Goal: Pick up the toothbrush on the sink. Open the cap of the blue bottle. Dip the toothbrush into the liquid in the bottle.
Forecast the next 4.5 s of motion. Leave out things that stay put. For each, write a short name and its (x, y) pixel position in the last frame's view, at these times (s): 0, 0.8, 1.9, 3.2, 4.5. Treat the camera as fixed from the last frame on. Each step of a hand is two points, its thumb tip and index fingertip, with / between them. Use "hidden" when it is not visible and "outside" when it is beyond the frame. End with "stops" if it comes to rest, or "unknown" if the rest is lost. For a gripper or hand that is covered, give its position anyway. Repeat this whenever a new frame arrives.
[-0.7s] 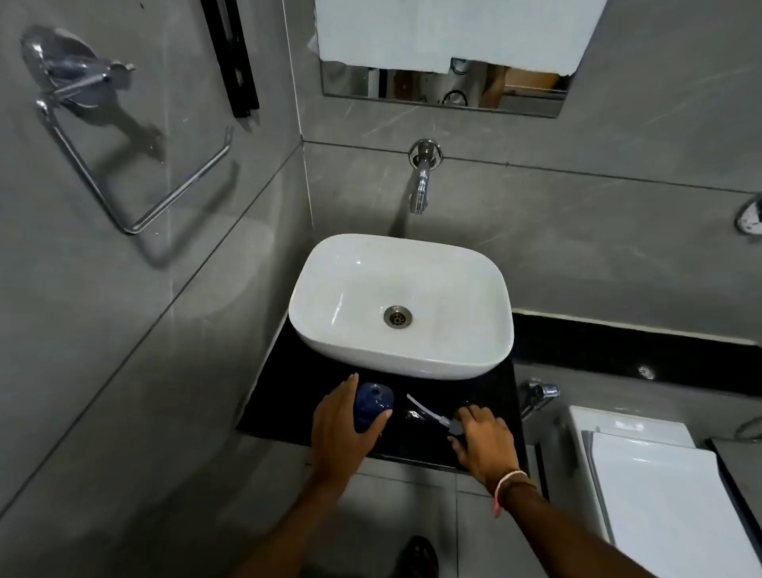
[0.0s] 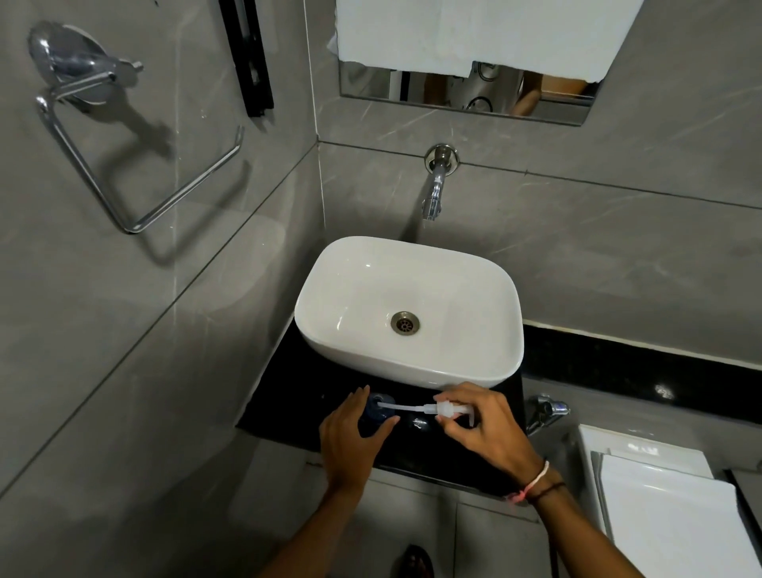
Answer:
white pump cap with tube: (450, 410) (378, 400) stops
right hand: (441, 417)/(435, 400) (389, 396)/(378, 389) (373, 401)/(377, 389) (381, 417)/(383, 394) (372, 411)/(377, 386)

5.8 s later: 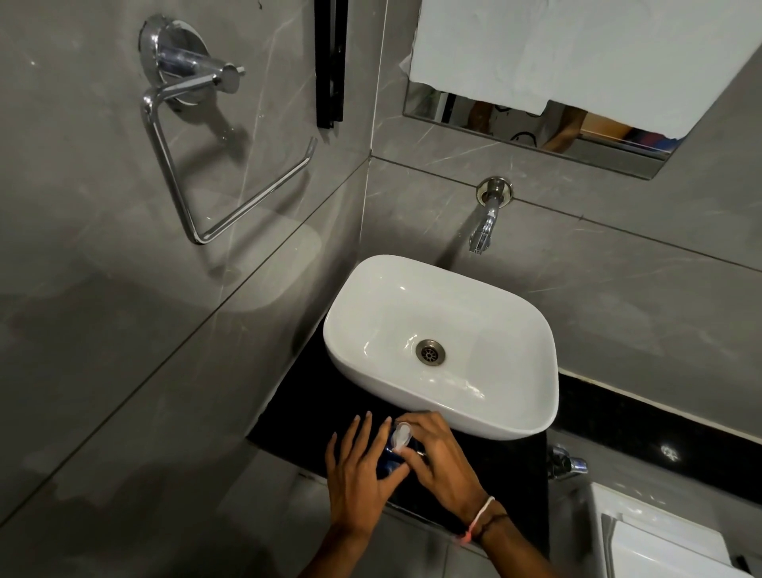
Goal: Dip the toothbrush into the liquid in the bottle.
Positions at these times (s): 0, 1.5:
right hand: (395, 442)/(394, 428) (396, 447)/(403, 413)

